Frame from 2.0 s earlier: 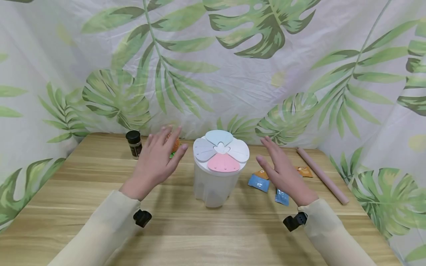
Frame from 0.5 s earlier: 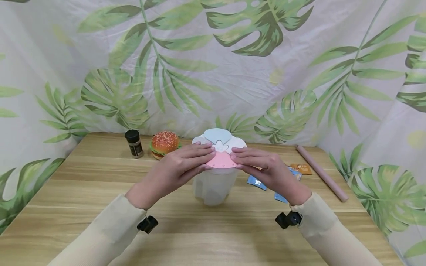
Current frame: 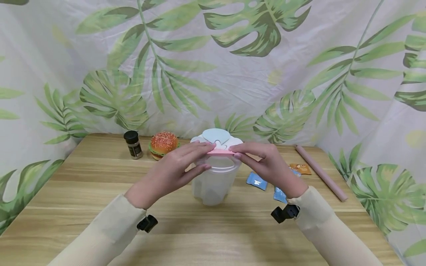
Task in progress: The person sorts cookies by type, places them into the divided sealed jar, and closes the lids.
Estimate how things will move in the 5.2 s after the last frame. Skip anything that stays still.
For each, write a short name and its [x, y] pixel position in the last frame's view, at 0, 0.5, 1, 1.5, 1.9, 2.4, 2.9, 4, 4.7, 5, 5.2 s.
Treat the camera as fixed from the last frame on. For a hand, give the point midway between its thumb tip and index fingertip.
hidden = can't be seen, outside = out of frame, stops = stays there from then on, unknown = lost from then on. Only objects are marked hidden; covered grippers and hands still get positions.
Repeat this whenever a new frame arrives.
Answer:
blue cookie packet: [258, 181] [258, 181] [258, 181] [258, 181] [258, 181] [254, 182] [256, 185] [262, 145] [228, 154] [219, 163] [219, 165]
right hand: [226, 155] [225, 145] [225, 143] [243, 150] [246, 173] [245, 179] [246, 180] [259, 141] [231, 154] [222, 165] [221, 168]

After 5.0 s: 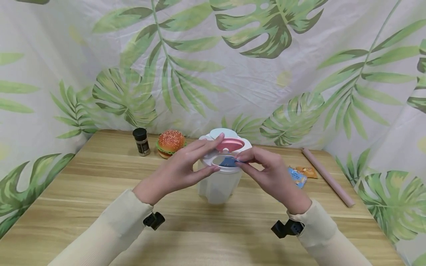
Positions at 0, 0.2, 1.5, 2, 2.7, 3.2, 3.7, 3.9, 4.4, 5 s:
blue cookie packet: [228, 162] [228, 164] [217, 194] stops
blue cookie packet: [286, 197] [286, 197] [286, 197] [286, 197] [287, 194] [288, 193] [289, 192] [288, 191] [286, 184] [278, 164]
right hand: [230, 165] [229, 168] [235, 167] [268, 163] [278, 189] [279, 190] [282, 186] [282, 184] [280, 177] [276, 159]

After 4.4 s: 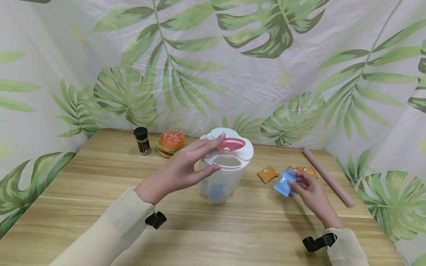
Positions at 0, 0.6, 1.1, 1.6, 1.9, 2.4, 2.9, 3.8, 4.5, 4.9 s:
blue cookie packet: [285, 184] [278, 164] [256, 152] [235, 156] [231, 162] hidden hidden hidden hidden hidden
right hand: [280, 177] [276, 159] [259, 151] [239, 155] [231, 163] [227, 169] [227, 168] [273, 165] [278, 184] [278, 187]

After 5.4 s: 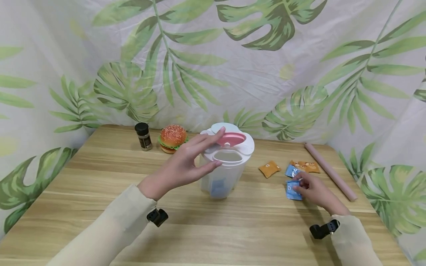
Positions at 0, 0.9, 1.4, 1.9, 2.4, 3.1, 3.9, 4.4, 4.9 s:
blue cookie packet: [294, 191] [275, 149] [246, 146] [229, 156] [226, 159] hidden hidden hidden hidden
right hand: [283, 184] [272, 147] [245, 146] [230, 159] [226, 163] [226, 163] [240, 157] [280, 151] [283, 169]

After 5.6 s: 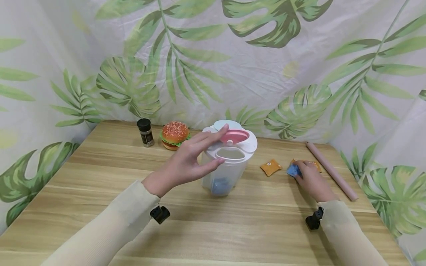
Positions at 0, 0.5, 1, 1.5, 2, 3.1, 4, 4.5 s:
blue cookie packet: [294, 171] [295, 173] [294, 171] [283, 151] [278, 138] [233, 152] hidden hidden
right hand: [284, 168] [285, 169] [284, 164] [278, 146] [278, 135] [231, 153] [230, 160] [243, 137]

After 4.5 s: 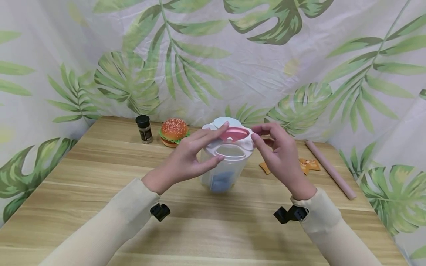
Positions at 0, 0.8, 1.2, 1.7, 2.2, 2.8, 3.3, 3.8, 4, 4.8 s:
left hand: [217, 142] [219, 138] [217, 141] [215, 149] [215, 151] [215, 152] [205, 134] [183, 141] [187, 147] [189, 136]
right hand: [243, 135] [236, 137] [236, 143] [235, 155] [235, 159] [235, 159] [254, 141] [249, 136] [248, 138] [251, 150]

